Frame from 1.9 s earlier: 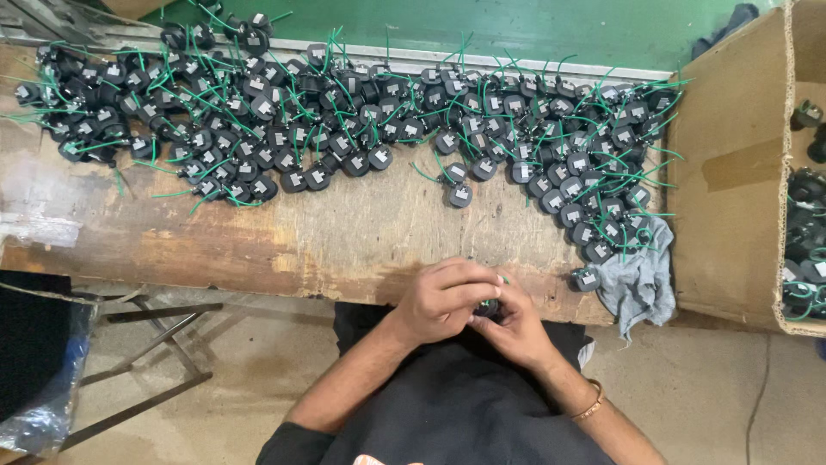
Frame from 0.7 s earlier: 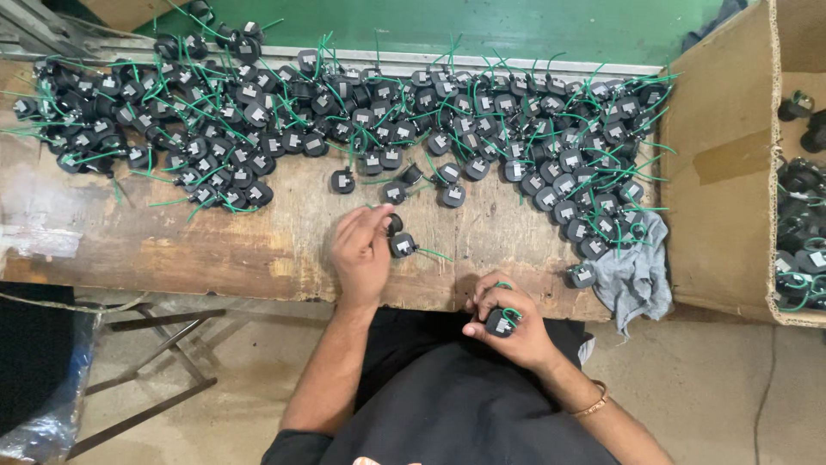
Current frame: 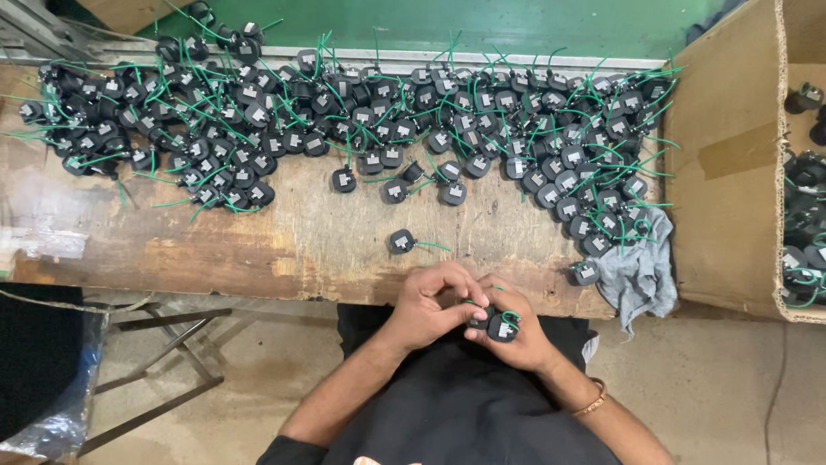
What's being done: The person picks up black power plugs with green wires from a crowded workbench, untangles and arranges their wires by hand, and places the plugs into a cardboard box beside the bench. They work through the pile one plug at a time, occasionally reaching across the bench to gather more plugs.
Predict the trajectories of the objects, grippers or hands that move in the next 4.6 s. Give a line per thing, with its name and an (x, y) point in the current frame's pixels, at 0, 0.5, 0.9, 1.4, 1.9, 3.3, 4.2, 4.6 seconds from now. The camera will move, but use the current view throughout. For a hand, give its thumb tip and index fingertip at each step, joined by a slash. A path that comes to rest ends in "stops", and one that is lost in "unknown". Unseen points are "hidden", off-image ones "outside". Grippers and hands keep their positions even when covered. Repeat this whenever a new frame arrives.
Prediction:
bunch of black plugs with green wires: (497, 324) (513, 286) (511, 293) (511, 304) (519, 282) (503, 297) (510, 292) (551, 294)
black plug with green wire: (401, 242) (423, 253) (483, 306) (484, 310) (500, 282) hidden hidden hidden
black plug with green wire: (395, 191) (395, 191) (395, 191) (395, 191) (426, 231) (479, 316) hidden hidden
black plug with green wire: (343, 181) (343, 181) (343, 181) (343, 181) (343, 181) (361, 206) hidden hidden
left hand: (483, 313)/(467, 301) (434, 257)/(434, 249) (476, 298)/(481, 288) (446, 248)/(434, 231) (419, 227)/(424, 222) (377, 192)/(364, 175) (500, 306)/(484, 294) (456, 260)/(437, 254)
right hand: (464, 335)/(471, 304) (502, 300)/(500, 261) (492, 305)/(491, 271) (499, 315)/(500, 285) (517, 298)/(516, 262) (495, 307)/(500, 265) (480, 313)/(501, 253) (555, 326)/(567, 261)

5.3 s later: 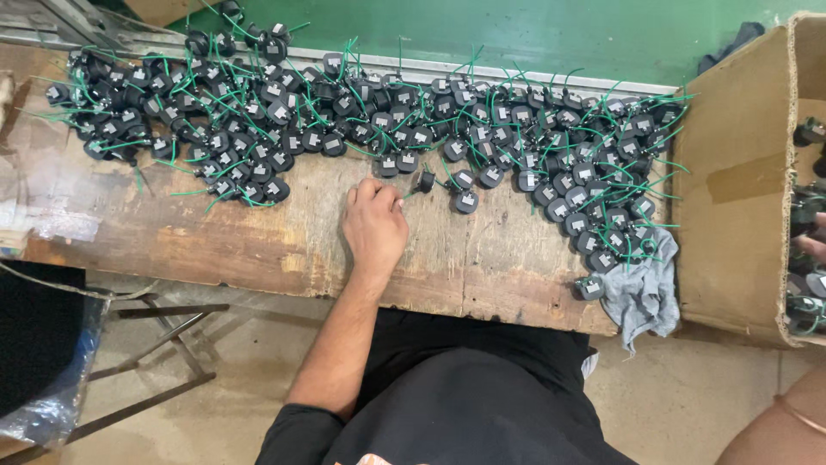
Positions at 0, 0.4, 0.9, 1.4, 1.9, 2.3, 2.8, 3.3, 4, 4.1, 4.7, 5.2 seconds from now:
bunch of black plugs with green wires: hidden (484, 281) (498, 318) (499, 319) (493, 316) (494, 312) (496, 314) (506, 314) (507, 305) (501, 312) (503, 323) (512, 328)
black plug with green wire: (407, 161) (407, 161) (407, 161) (407, 161) (407, 161) (407, 161) (407, 161) (407, 161) (407, 161) (407, 161) (404, 177) (497, 321)
left hand: (399, 201)/(398, 195) (474, 268)/(470, 264) (489, 319)/(490, 307) (443, 228)/(430, 226) (393, 184)/(395, 169) (489, 295)/(493, 289) (487, 294)/(473, 278) (395, 184)/(397, 176) (491, 306)/(484, 296) (500, 304)/(482, 297) (413, 177)/(400, 156) (500, 306)/(504, 296)
right hand: (752, 251)/(771, 229) (508, 320)/(522, 263) (475, 331)/(473, 312) (478, 325)/(482, 303) (475, 326)/(476, 293) (476, 323)/(477, 303) (477, 322)/(489, 300) (481, 313)/(476, 292) (484, 318)/(496, 296) (479, 320)/(494, 298) (473, 338)/(486, 316) (481, 337)/(492, 302)

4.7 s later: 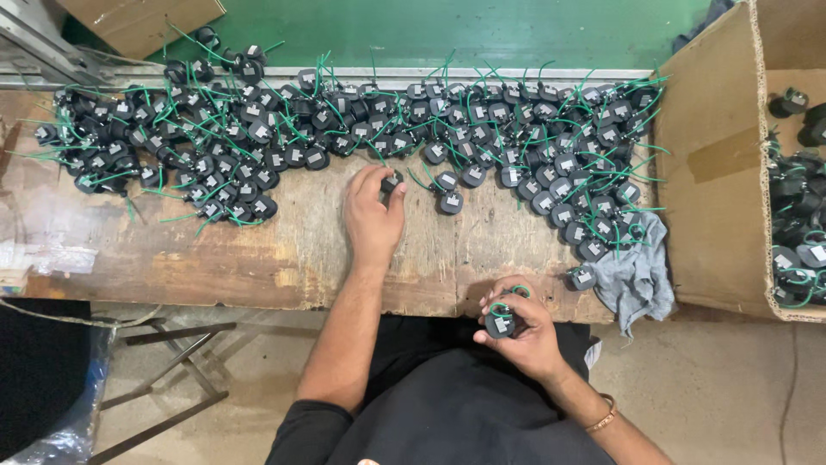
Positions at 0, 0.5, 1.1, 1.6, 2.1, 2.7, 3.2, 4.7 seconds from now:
bunch of black plugs with green wires: (503, 319) (512, 324) (503, 323) (508, 322) (515, 298) (517, 308) (529, 298) (532, 296)
black plug with green wire: (391, 183) (494, 318) (487, 321) (492, 317) hidden hidden hidden hidden
black plug with green wire: (449, 203) (449, 203) (449, 203) (451, 212) (494, 304) (494, 314) hidden hidden
black plug with green wire: (445, 182) (445, 182) (445, 182) (445, 182) (445, 182) (445, 182) (445, 182) (501, 306)
left hand: (402, 182)/(386, 163) (497, 303)/(500, 293) (493, 305)/(473, 300) (456, 215)/(451, 200) (490, 282)/(496, 271) (495, 301)/(474, 296) (417, 208)/(414, 201) (504, 288)/(484, 283)
right hand: (476, 337)/(487, 314) (483, 335)/(492, 299) (476, 331)/(485, 307) (481, 337)/(487, 305) (514, 309)/(510, 276) (503, 325)/(509, 293) (546, 309)/(531, 276) (509, 315)/(534, 282)

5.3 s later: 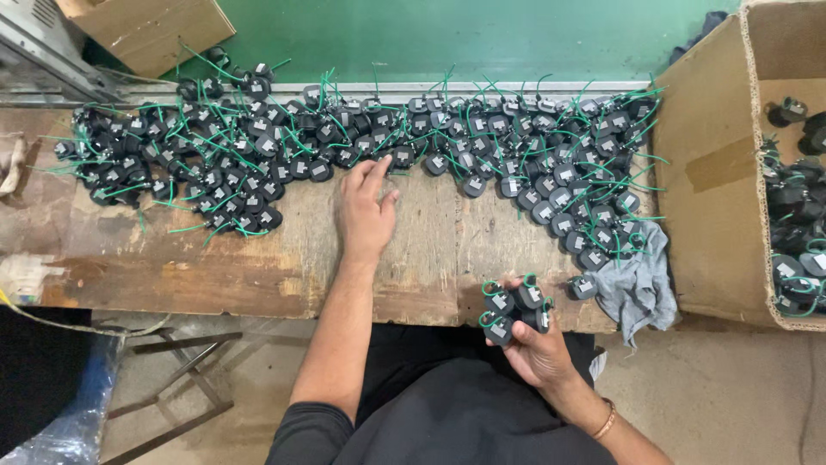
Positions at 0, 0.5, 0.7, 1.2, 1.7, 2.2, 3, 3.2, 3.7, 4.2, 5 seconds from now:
bunch of black plugs with green wires: (515, 310) (503, 319) (498, 316) (522, 315) (528, 316) (745, 293) hidden hidden hidden hidden hidden
black plug with green wire: (498, 329) (485, 340) hidden hidden hidden hidden hidden hidden hidden hidden hidden
black plug with green wire: (382, 163) (393, 224) (471, 324) hidden hidden hidden hidden hidden hidden hidden hidden
black plug with green wire: (403, 156) (403, 156) (403, 156) (403, 156) (403, 156) (403, 156) (411, 193) (413, 201) (495, 313) (493, 320) (490, 314)
left hand: (398, 189)/(389, 157) (387, 205)/(387, 193) (475, 301)/(477, 290) (498, 323)/(501, 310) (517, 323)/(513, 307) (414, 250)/(406, 238) (434, 190)/(407, 138) (429, 198)/(416, 184) (495, 298)/(498, 287) (498, 310)/(482, 305) (440, 191)/(441, 132)
right hand: (519, 327)/(513, 284) (515, 333)/(507, 281) (512, 340)/(498, 279) (503, 338)/(512, 277) (510, 342)/(515, 279) (728, 324)/(760, 270) (655, 297)/(674, 297) (549, 315)/(556, 305) (478, 327)/(477, 302) (480, 331)/(487, 317) (469, 321)/(472, 305)

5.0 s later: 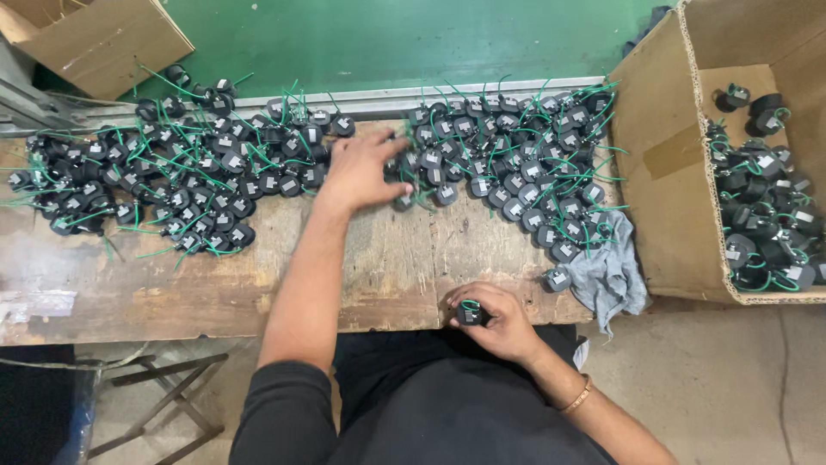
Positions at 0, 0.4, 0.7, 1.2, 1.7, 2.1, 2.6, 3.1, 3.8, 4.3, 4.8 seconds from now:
black plug with green wire: (471, 313) (463, 318) (464, 315) (457, 325) (468, 335) (443, 326) (479, 338) (486, 354) (493, 348) (487, 354) (505, 351)
black plug with green wire: hidden hidden hidden (365, 291) (365, 291) (362, 304) (471, 343) hidden hidden hidden hidden
left hand: (415, 194)/(411, 137) (452, 185)/(448, 140) (487, 154)/(496, 106) (427, 205)/(439, 174) (413, 182)/(392, 139) (374, 311)/(357, 289) (446, 349)/(460, 341) (463, 356)/(482, 343) (470, 365)/(490, 357) (490, 340)/(475, 338) (496, 364)/(487, 348)
right hand: (454, 321)/(456, 305) (448, 327)/(450, 315) (449, 323)/(454, 311) (444, 335)/(445, 320) (451, 348)/(455, 333) (439, 339)/(423, 316) (467, 354)/(456, 330) (465, 380)/(462, 354) (474, 367)/(467, 343) (472, 367)/(470, 340) (487, 369)/(482, 340)

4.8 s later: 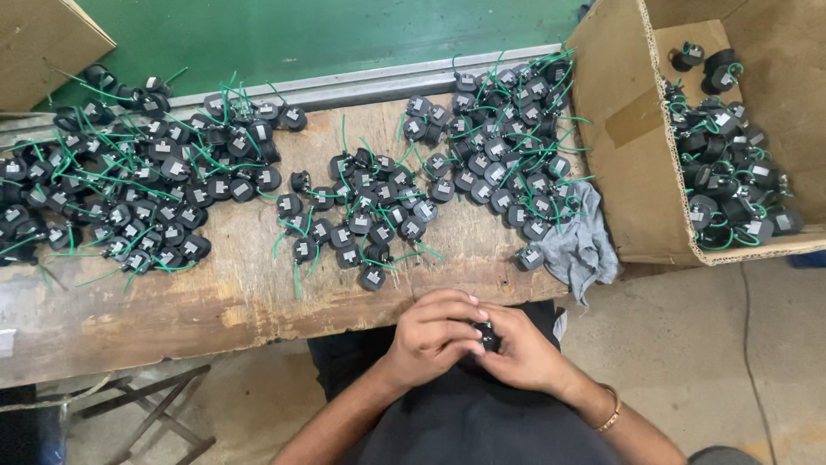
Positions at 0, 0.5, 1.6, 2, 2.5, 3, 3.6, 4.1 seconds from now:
black plug with green wire: (487, 336) (650, 280) hidden hidden hidden hidden hidden hidden
black plug with green wire: (529, 257) (529, 257) (536, 254) (536, 234) (714, 205) hidden hidden hidden
left hand: (480, 346)/(470, 333) (484, 316)/(470, 296) (444, 261)/(446, 220) (446, 253)/(449, 211) (446, 254)/(441, 234) (548, 133)/(543, 86) (502, 142)/(534, 116) (572, 140)/(564, 100)
right hand: (472, 352)/(464, 324) (616, 276)/(625, 258) (513, 259)/(534, 234) (524, 236)/(537, 213) (681, 218)/(736, 202) (487, 268)/(488, 265) stops

